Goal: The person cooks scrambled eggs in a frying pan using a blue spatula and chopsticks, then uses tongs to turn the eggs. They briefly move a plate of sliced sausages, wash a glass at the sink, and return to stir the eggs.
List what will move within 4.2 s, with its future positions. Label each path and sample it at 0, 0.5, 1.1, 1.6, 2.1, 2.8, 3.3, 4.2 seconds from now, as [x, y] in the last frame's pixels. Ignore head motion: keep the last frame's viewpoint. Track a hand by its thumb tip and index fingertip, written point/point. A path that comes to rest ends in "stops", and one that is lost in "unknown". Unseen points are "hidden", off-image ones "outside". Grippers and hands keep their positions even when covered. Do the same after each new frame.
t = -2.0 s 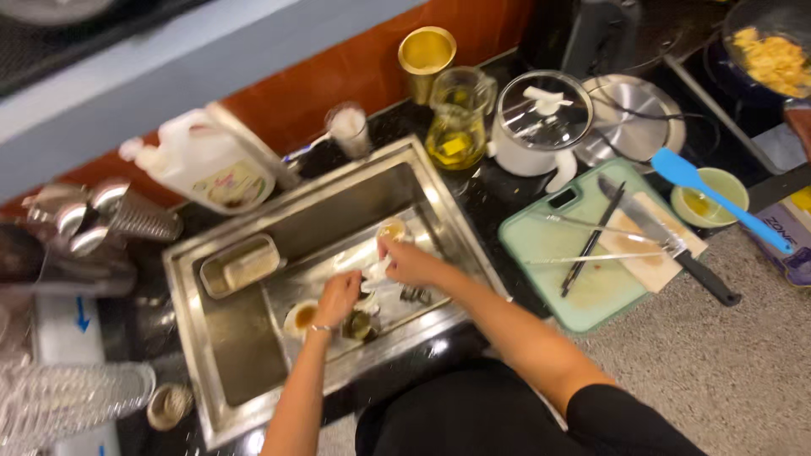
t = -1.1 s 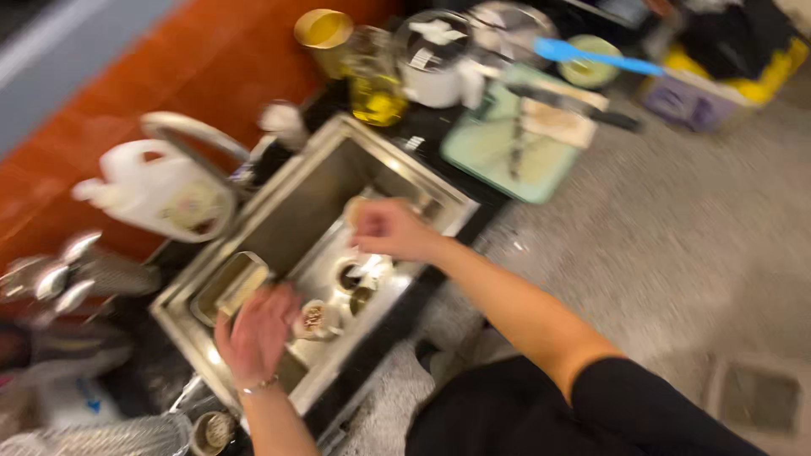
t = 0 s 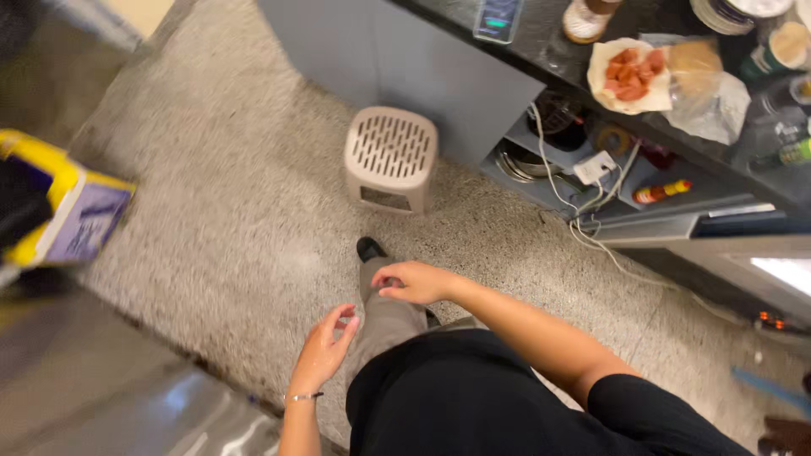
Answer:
left hand: [357, 318]/[353, 303] [438, 74]/[435, 67] [458, 9]/outside outside [542, 17]/[529, 9] [391, 158]/[385, 157] [393, 261]/[390, 263] outside/[248, 454]
right hand: [383, 295]/[376, 285] [470, 135]/[467, 129] outside outside [536, 35]/outside [496, 27]/[498, 5] [386, 212]/[376, 208] outside

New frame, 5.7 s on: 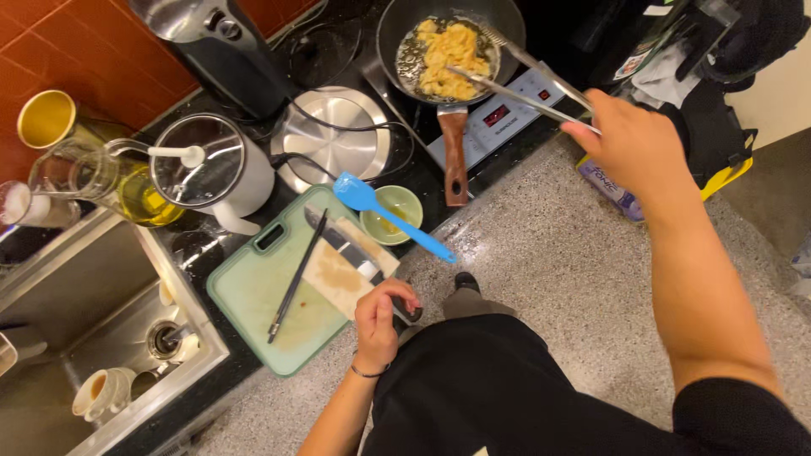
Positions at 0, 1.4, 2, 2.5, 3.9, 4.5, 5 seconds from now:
metal tongs: [532, 86] [517, 33] [518, 30] [514, 56] [526, 55] [490, 64] [512, 48]
scrambled eggs: [450, 58] [462, 33] [469, 35] [471, 38] [477, 39] [457, 46] [455, 52]
left hand: [385, 293]/[409, 297] [441, 248]/[462, 255] [445, 248]/[465, 256] [447, 247]/[469, 256] [454, 242]/[474, 252] stops
right hand: [558, 126]/[583, 94] [549, 45]/[554, 43] [547, 50]/[572, 42] [542, 73]/[568, 65] [555, 75]/[583, 60] [519, 74]/[532, 73] [539, 54]/[546, 50]

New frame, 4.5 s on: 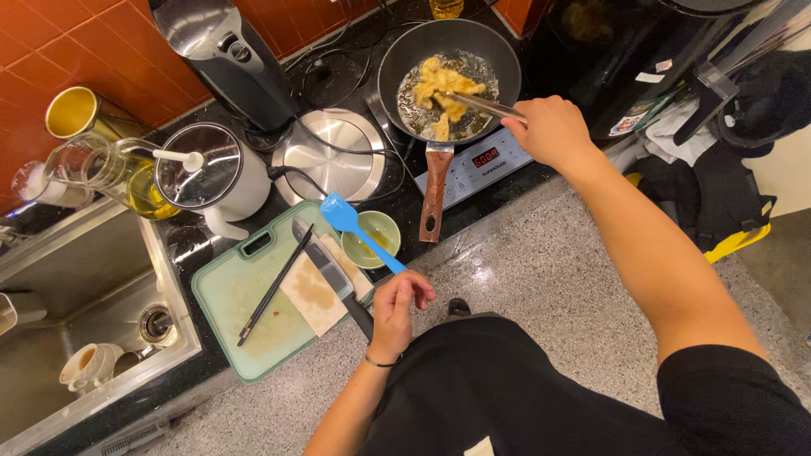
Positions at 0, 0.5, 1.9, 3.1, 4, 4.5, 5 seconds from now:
metal tongs: [484, 105] [506, 93] [498, 87] [490, 87] [464, 91] [452, 96] [485, 79]
right hand: [503, 123]/[518, 123] [524, 107]/[534, 103] [522, 104]/[528, 99] [510, 103]/[527, 102] [482, 107]/[502, 105] [472, 111]/[492, 107] [501, 98]/[523, 99]

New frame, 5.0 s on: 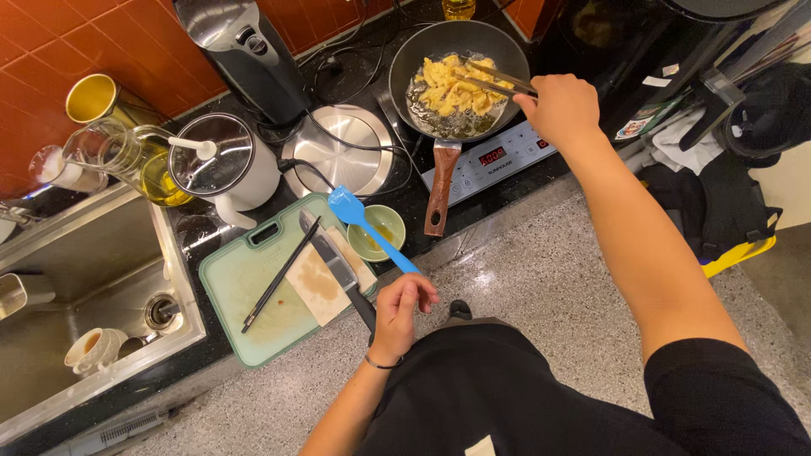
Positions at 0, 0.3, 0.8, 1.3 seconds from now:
metal tongs: [498, 81] [502, 100] [469, 83] [513, 89]
left hand: [411, 283]/[432, 294] [410, 281]/[431, 292] [409, 280]/[430, 292] [436, 280]/[441, 287]
right hand: [514, 100]/[535, 102] [519, 112]/[536, 114] [488, 96]/[505, 94] [534, 109]/[550, 105]

